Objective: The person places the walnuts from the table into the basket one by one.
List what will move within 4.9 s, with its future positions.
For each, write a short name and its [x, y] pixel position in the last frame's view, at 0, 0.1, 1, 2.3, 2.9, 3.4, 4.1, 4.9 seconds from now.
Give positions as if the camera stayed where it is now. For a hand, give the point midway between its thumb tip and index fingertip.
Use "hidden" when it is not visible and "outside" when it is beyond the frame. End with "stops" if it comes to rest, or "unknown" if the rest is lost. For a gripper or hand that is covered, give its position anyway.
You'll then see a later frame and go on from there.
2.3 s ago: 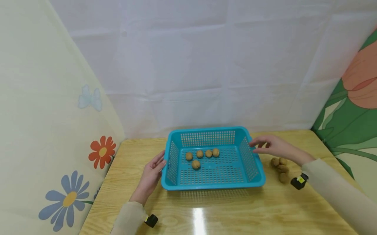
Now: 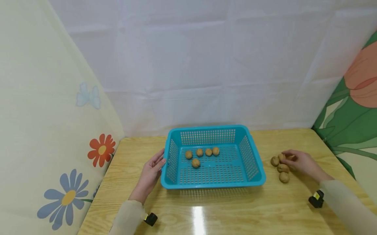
brown walnut: [282, 158] [282, 157] [276, 143] [217, 140] [205, 153] [204, 162] stops
right hand: [276, 157] [276, 156] [270, 143] [210, 141] [198, 153] [196, 162] [209, 146] [255, 148]

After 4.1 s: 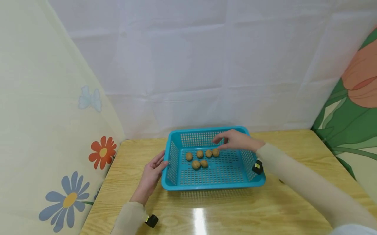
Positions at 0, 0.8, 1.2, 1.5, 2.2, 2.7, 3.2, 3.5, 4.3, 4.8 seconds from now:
brown walnut: [283, 169] [283, 169] [283, 169] [283, 169] [282, 168] [283, 161] [271, 152] [255, 147] [217, 147] [212, 157]
right hand: [209, 147] [255, 149] [268, 156] [276, 162] [276, 167] [277, 161] [266, 151] [250, 147] [211, 147] [204, 157]

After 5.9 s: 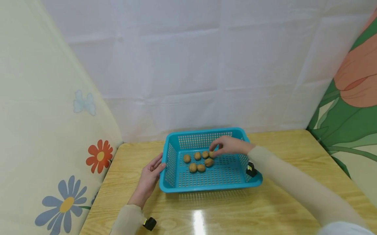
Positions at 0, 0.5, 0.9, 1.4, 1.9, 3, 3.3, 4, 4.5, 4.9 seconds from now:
brown walnut: [271, 161] [271, 161] [271, 161] [271, 161] [272, 162] [272, 159] [267, 151] [238, 141] [219, 145] [215, 153]
right hand: [205, 153] [226, 148] [250, 151] [264, 159] [263, 160] [264, 158] [259, 150] [231, 142] [211, 145] [208, 153]

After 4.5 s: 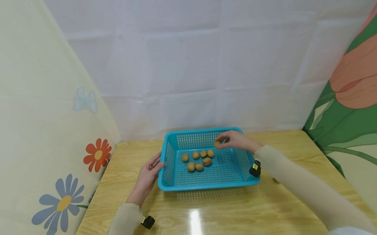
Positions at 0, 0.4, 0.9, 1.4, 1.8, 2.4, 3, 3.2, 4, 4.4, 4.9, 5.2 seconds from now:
brown walnut: [217, 144] [213, 153] [212, 157] stops
brown walnut: [276, 180] [276, 180] [276, 180] [276, 180] [276, 180] [276, 180] [276, 180] [276, 180] [277, 176] [275, 175] [271, 166] [266, 158]
right hand: [210, 145] [206, 152] [204, 157] [204, 157] [209, 150] [237, 148] [262, 166] [267, 172] [269, 176] [269, 175] [265, 166] [261, 157]

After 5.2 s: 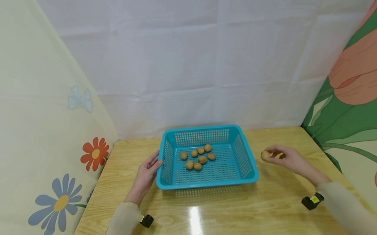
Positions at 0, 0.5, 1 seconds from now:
brown walnut: [265, 155] [246, 139] [221, 133]
right hand: [259, 155] [238, 140] [215, 135]

